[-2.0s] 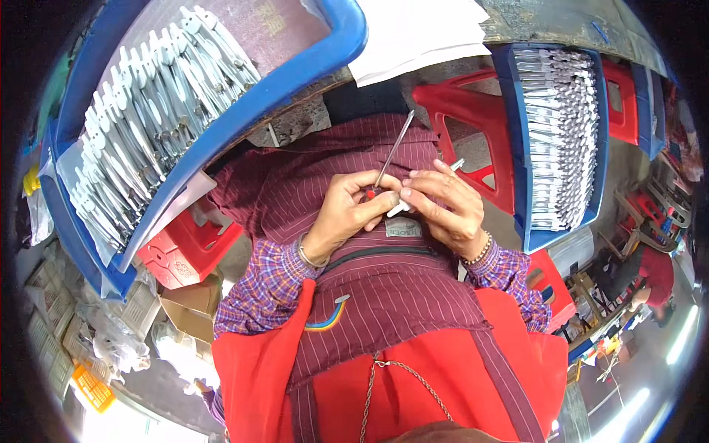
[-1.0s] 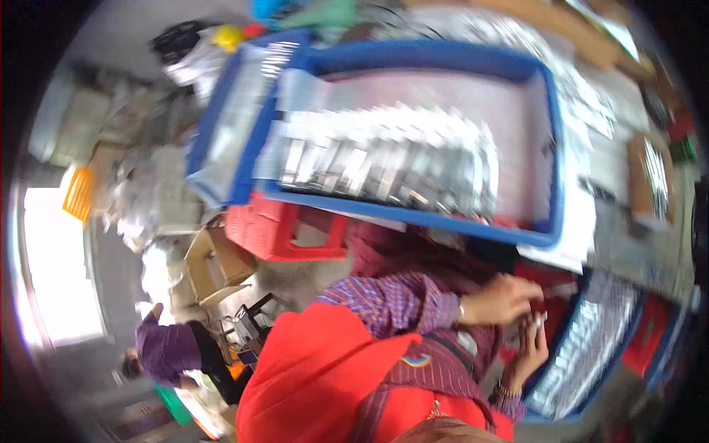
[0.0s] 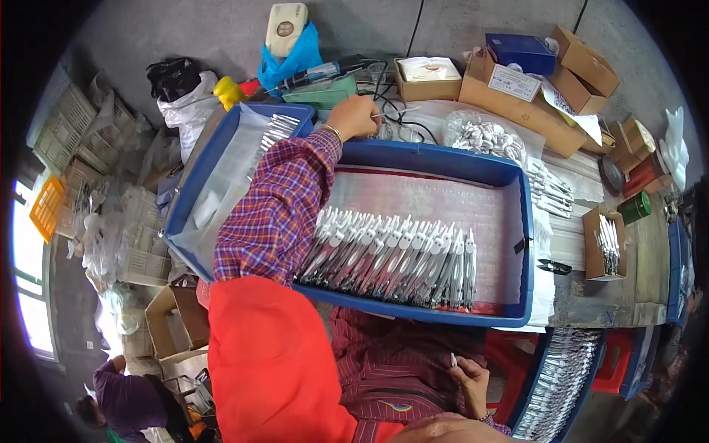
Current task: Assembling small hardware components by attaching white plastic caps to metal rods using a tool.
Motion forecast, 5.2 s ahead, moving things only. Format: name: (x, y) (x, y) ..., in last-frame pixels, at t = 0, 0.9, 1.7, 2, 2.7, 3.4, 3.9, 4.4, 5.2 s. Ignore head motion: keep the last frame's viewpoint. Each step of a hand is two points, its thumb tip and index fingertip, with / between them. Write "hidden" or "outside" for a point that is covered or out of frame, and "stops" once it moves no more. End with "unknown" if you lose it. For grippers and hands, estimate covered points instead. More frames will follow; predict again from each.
red-handled screwdriver: (374, 115) (376, 117) (344, 130) (416, 324) (454, 355) (455, 358) (452, 354) (434, 375) (435, 382)
metal compass with white cap: (454, 365) (453, 365) (466, 368) (465, 373) (458, 384) (453, 383) (455, 385) (475, 381) (476, 378)
left hand: (376, 128)/(377, 125) (375, 125)/(373, 123) (374, 150)/(380, 145) (430, 335)/(436, 329) (454, 374)/(459, 370) (449, 377)/(454, 370) (445, 373)/(453, 362) (415, 392)/(430, 373) (416, 394)/(426, 380)
right hand: (453, 370)/(453, 360) (452, 365)/(451, 358) (468, 361)/(461, 351) (471, 365)/(460, 357) (456, 380)/(453, 365) (450, 383)/(448, 372) (456, 381)/(448, 373) (473, 376)/(471, 368) (472, 376)/(479, 367)

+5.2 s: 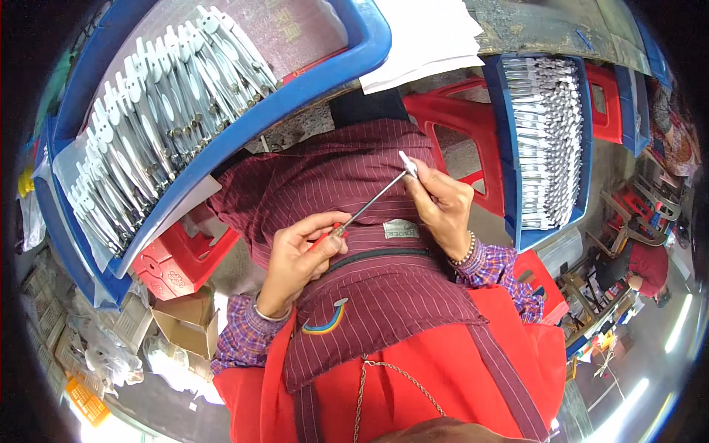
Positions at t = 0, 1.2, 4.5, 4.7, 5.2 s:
red-handled screwdriver: (357, 215) (352, 217) (346, 220) (344, 216) (373, 170)
metal compass with white cap: (417, 177) (407, 178) (399, 189) (398, 185) (401, 178)
left hand: (341, 248)/(344, 220) (334, 238)/(343, 214) (332, 241)/(336, 222) (332, 236)/(336, 217) (369, 201)/(364, 178)
right hand: (409, 176)/(410, 159) (404, 180)/(404, 165) (394, 193)/(395, 182) (394, 188)/(396, 174) (400, 173)/(391, 166)

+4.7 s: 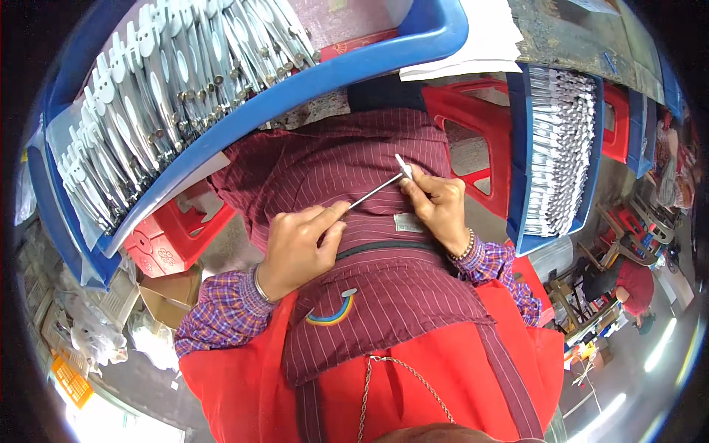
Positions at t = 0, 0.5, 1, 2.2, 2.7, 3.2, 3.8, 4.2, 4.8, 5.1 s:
red-handled screwdriver: (354, 205) (389, 160) (402, 157) (387, 151) (392, 152) (379, 190) (378, 195) (378, 207) (369, 198) (362, 166)
metal compass with white cap: (410, 177) (417, 170) (403, 174) (400, 191) (404, 186) (444, 164) (442, 164) (440, 177) (426, 167) (420, 167)
left hand: (341, 225)/(346, 205) (381, 191)/(379, 167) (390, 188)/(388, 162) (396, 198)/(386, 160) (397, 196)/(389, 159) (364, 222)/(371, 189) (362, 220)/(370, 194) (354, 217)/(371, 212) (350, 215)/(358, 200) (360, 197)/(357, 170)
right hand: (407, 180)/(409, 166) (416, 166)/(407, 158) (399, 186)/(394, 169) (406, 181)/(390, 171) (409, 169)/(393, 162) (438, 155)/(431, 139) (434, 164)/(435, 142) (431, 177)/(437, 156) (422, 171)/(423, 151) (411, 165)/(408, 137)

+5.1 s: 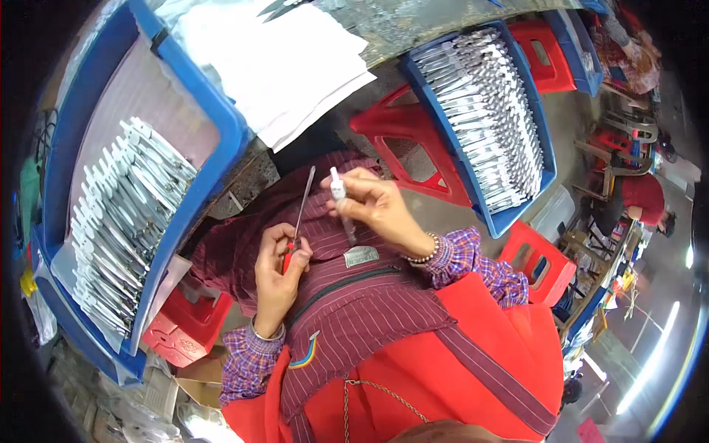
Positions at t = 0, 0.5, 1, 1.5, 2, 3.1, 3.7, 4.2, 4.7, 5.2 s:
red-handled screwdriver: (298, 225) (310, 207) (294, 211) (311, 209) (310, 214) (306, 214) (319, 212) (314, 226) (315, 230) (224, 256)
metal compass with white cap: (343, 206) (327, 217) (319, 226) (336, 224) (493, 158) hidden hidden hidden hidden hidden
left hand: (306, 251)/(295, 230) (322, 234)/(307, 213) (318, 240)/(298, 218) (329, 240)/(312, 215) (323, 243)/(316, 224) (320, 240)/(315, 223) (332, 237)/(326, 227) (323, 247)/(319, 235) (325, 251)/(321, 239) (237, 285)/(235, 276)
right hand: (334, 208)/(324, 185) (323, 220)/(316, 209) (320, 237)/(310, 220) (333, 219)/(323, 218) (504, 147)/(496, 138) (478, 131)/(476, 139) (469, 130)/(463, 126) (342, 190)/(324, 212) unknown

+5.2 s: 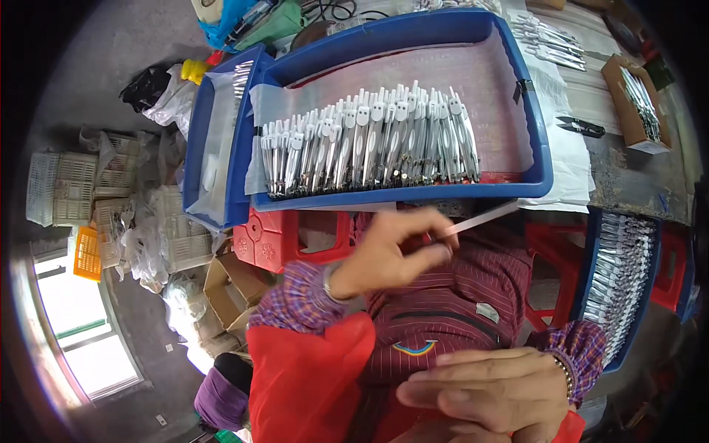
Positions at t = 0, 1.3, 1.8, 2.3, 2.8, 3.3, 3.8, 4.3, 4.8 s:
red-handled screwdriver: (454, 229) (325, 33) (501, 269) (465, 282) (465, 280) (461, 291) (463, 287) (467, 283) (463, 290)
metal compass with white cap: hidden (433, 130) (491, 287) (519, 276) (518, 272) (511, 281) (509, 282) (514, 279) (515, 277)
left hand: (440, 253)/(448, 246) (371, 64)/(367, 43) (486, 282)/(495, 267) (448, 300)/(463, 276) (450, 293)/(458, 277) (444, 296)/(453, 291) (448, 297)/(458, 283) (450, 293)/(462, 279) (451, 288)/(463, 292)
right hand: outside/(479, 398) (498, 279)/(493, 266) (489, 293)/(481, 275) (513, 270)/(510, 258) (511, 271)/(511, 258) (505, 283)/(512, 268) (502, 281)/(508, 270) (509, 275)/(513, 261) (511, 278)/(516, 262)

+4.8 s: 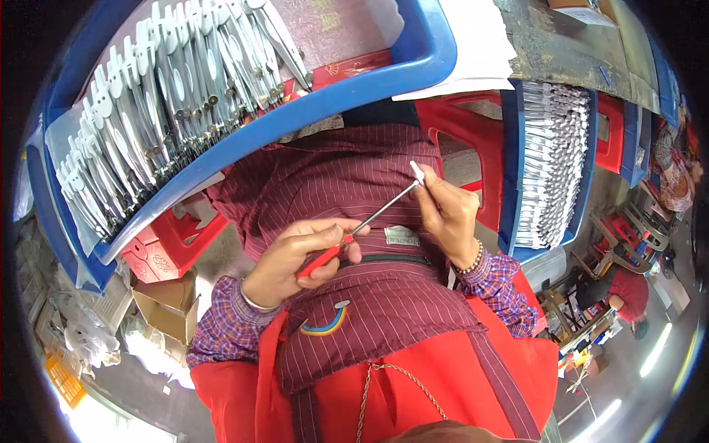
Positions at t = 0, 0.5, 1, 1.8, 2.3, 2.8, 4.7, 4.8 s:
red-handled screwdriver: (360, 228) (361, 224) (341, 199) (353, 189) (357, 196) (335, 219) (414, 239) (417, 242)
metal compass with white cap: (424, 184) (417, 188) (396, 215) (367, 225) (367, 235) (371, 204) hidden hidden
left hand: (342, 233)/(361, 228) (347, 242)/(356, 217) (344, 222)/(350, 205) (376, 221)/(373, 200) (376, 232)/(375, 217) (360, 213)/(369, 200) (387, 236)/(402, 226) (388, 237)/(404, 227)
right hand: (419, 186)/(419, 165) (412, 188)/(412, 171) (390, 242)/(377, 227) (394, 198)/(391, 190) (393, 207)/(388, 209) (382, 188)/(366, 198) (536, 178)/(527, 181) (533, 175)/(525, 180)

